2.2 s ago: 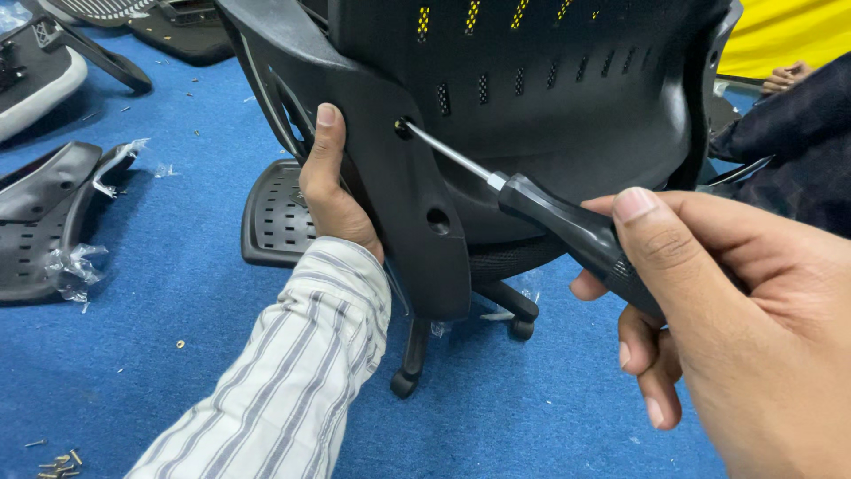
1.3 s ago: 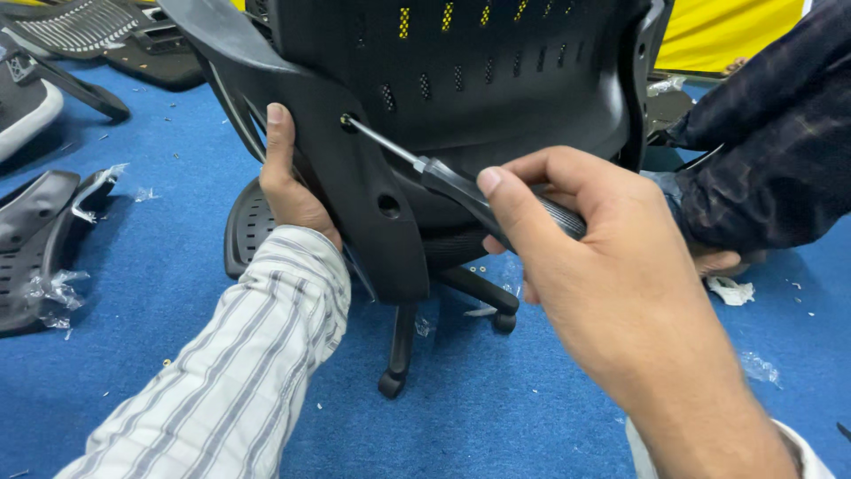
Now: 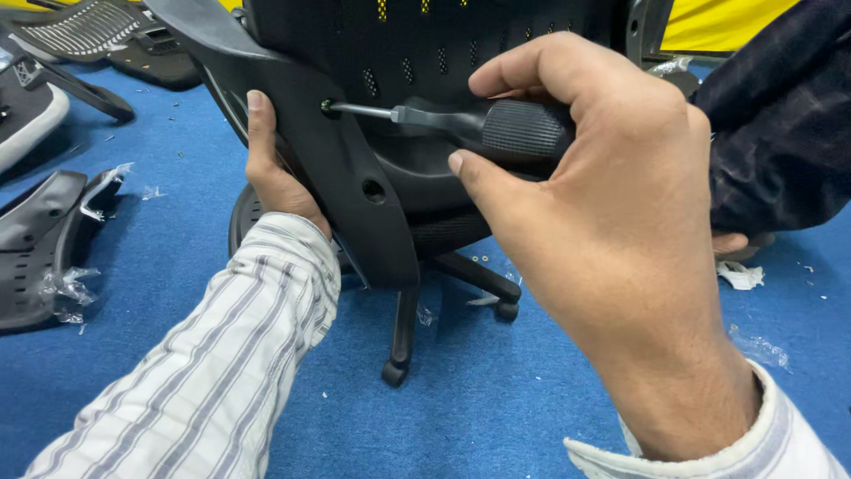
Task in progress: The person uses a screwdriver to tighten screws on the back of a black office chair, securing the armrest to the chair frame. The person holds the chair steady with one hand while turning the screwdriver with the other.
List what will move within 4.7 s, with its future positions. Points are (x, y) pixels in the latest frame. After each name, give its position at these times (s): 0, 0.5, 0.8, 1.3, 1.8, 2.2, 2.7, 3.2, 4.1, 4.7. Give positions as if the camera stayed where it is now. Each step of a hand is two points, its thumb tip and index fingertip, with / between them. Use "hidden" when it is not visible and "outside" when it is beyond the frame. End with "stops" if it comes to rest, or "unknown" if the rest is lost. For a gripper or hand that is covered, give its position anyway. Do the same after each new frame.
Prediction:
black-handled screwdriver: (459, 124) (450, 136) (486, 117) (477, 122) (496, 105) (497, 121) (495, 132) (462, 136) (486, 161) (518, 222)
right hand: (464, 150)/(481, 76) (461, 173)/(468, 107) (518, 158)/(532, 76) (525, 152)/(501, 124) (554, 129)/(568, 63) (545, 165)/(552, 98) (533, 148)/(542, 101) (489, 185)/(479, 106) (519, 216)/(521, 147) (547, 285)/(556, 209)

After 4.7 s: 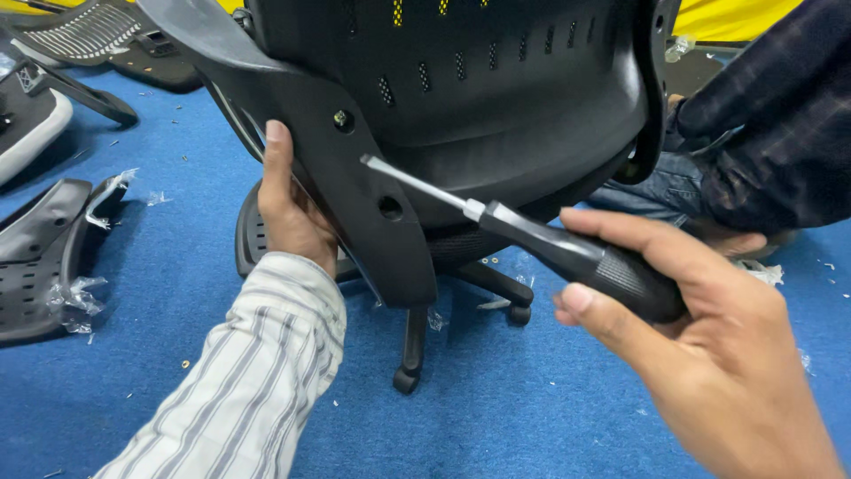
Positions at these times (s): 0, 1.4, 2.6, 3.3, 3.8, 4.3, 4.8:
black-handled screwdriver: (535, 238) (501, 292) (479, 302) (506, 291) (510, 287) (511, 282) (490, 296)
left hand: (282, 128)/(335, 134) (351, 195)/(332, 165) (349, 189)/(334, 161) (353, 191)/(339, 166) (340, 182)/(339, 172) (353, 190)/(337, 169) (337, 175)/(344, 165)
right hand: (568, 305)/(574, 224) (558, 301)/(537, 304) (501, 326)/(496, 357) (562, 294)/(551, 338) (563, 296)/(557, 323) (566, 289)/(554, 318) (516, 325)/(503, 324)

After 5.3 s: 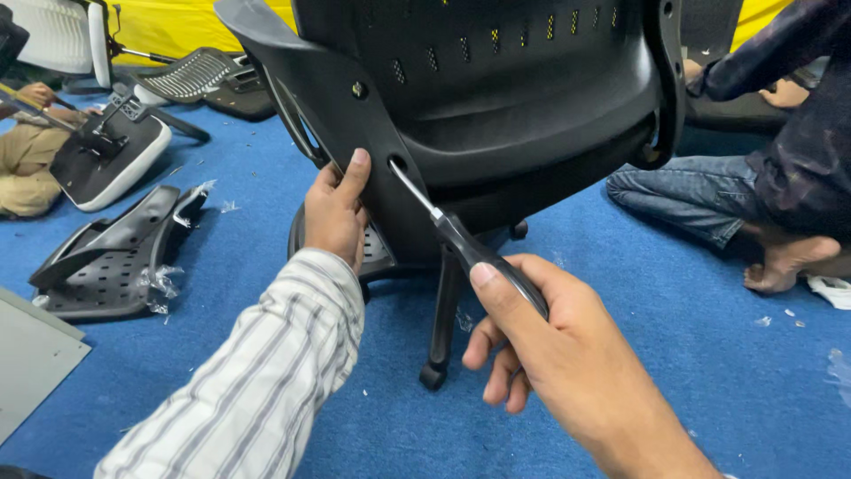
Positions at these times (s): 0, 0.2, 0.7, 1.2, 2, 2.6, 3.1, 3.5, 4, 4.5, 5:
black-handled screwdriver: (468, 247) (461, 249) (487, 265) (501, 267) (515, 288) (518, 291) (518, 280) (552, 282) (573, 290) stops
left hand: (357, 154)/(368, 151) (360, 156)/(368, 153) (376, 161)/(368, 155) (378, 161)/(370, 154) (377, 161)/(367, 155) (395, 167)/(364, 153) stops
right hand: (485, 268)/(475, 285) (469, 277)/(478, 289) (502, 301)/(516, 294) (519, 304)/(535, 287) (531, 323)/(559, 305) (533, 327)/(562, 306) (538, 318)/(563, 291) (603, 307)/(607, 288) (626, 325)/(616, 300) (637, 319)/(626, 302) (626, 321)/(617, 302)

